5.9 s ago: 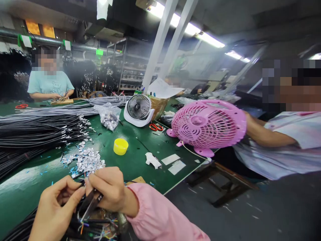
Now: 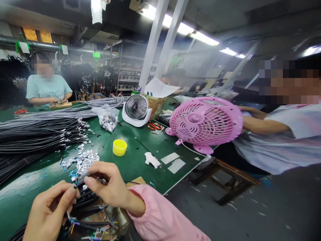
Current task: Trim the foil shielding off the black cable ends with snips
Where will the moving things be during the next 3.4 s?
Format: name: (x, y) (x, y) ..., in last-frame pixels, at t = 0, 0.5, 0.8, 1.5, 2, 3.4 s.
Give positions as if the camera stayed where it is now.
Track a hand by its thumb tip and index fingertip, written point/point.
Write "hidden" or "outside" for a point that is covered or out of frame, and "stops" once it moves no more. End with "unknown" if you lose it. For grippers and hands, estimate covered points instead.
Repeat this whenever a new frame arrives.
black metal snips: (102, 179) (99, 178) (99, 182) (99, 182) (97, 211) (98, 186)
black cable with foil end: (76, 185) (76, 185) (76, 186) (79, 188) (81, 188) (85, 193)
left hand: (75, 189)/(73, 205) (77, 186)/(71, 209) (76, 187)/(65, 214) (85, 188)/(83, 202) (86, 189)/(85, 196) (87, 196)/(84, 207)
right hand: (82, 181)/(84, 185) (81, 183)/(79, 183) (78, 187)/(81, 187) (83, 185)/(86, 185) (83, 195)/(90, 196) (86, 186)/(94, 191)

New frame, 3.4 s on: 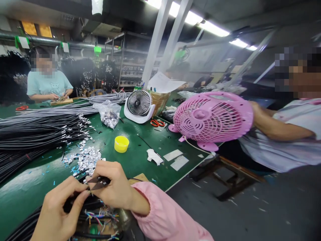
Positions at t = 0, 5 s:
black cable with foil end: (86, 189) (73, 185)
right hand: (87, 182)/(95, 188) (79, 183)/(81, 191)

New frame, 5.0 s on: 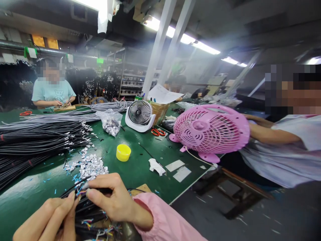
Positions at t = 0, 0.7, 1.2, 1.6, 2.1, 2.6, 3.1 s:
black metal snips: (102, 191) (102, 186) (102, 174) (102, 172) (106, 192) (102, 188) (104, 189)
black cable with foil end: (78, 193) (79, 194) (81, 195) (83, 194) (87, 194) (87, 192) (84, 191)
right hand: (84, 192)/(85, 200) (85, 192)/(87, 191) (82, 185)/(89, 198) (82, 181)/(92, 195) (87, 182)/(105, 190) (88, 186)/(93, 195) (85, 189)/(92, 196)

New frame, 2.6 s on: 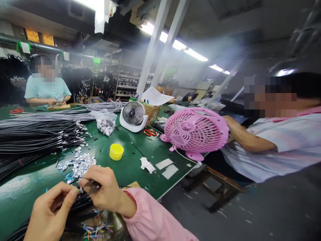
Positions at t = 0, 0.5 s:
left hand: (84, 197)/(77, 202) (79, 192)/(77, 196)

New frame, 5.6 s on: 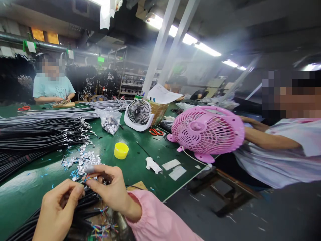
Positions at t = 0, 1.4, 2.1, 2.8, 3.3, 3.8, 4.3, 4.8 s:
black metal snips: (104, 179) (92, 162) (88, 167) (97, 171) (97, 171) (96, 165) (97, 170) (93, 189)
black cable with foil end: hidden (73, 164) (76, 170) (71, 174) (73, 172) (80, 177) (77, 176) (80, 180)
left hand: (87, 185)/(83, 198) (73, 165)/(77, 166) (77, 170)/(79, 173) (70, 175)/(72, 180) (73, 172)/(75, 180) (79, 178)/(82, 184) (78, 177)/(81, 179) (84, 175)/(74, 202)
right hand: (83, 180)/(80, 173) (82, 164)/(82, 157) (83, 166)/(87, 169) (82, 170)/(80, 183) (81, 171)/(89, 182) (80, 173)/(93, 178) (83, 176)/(93, 183) (86, 179)/(83, 183)

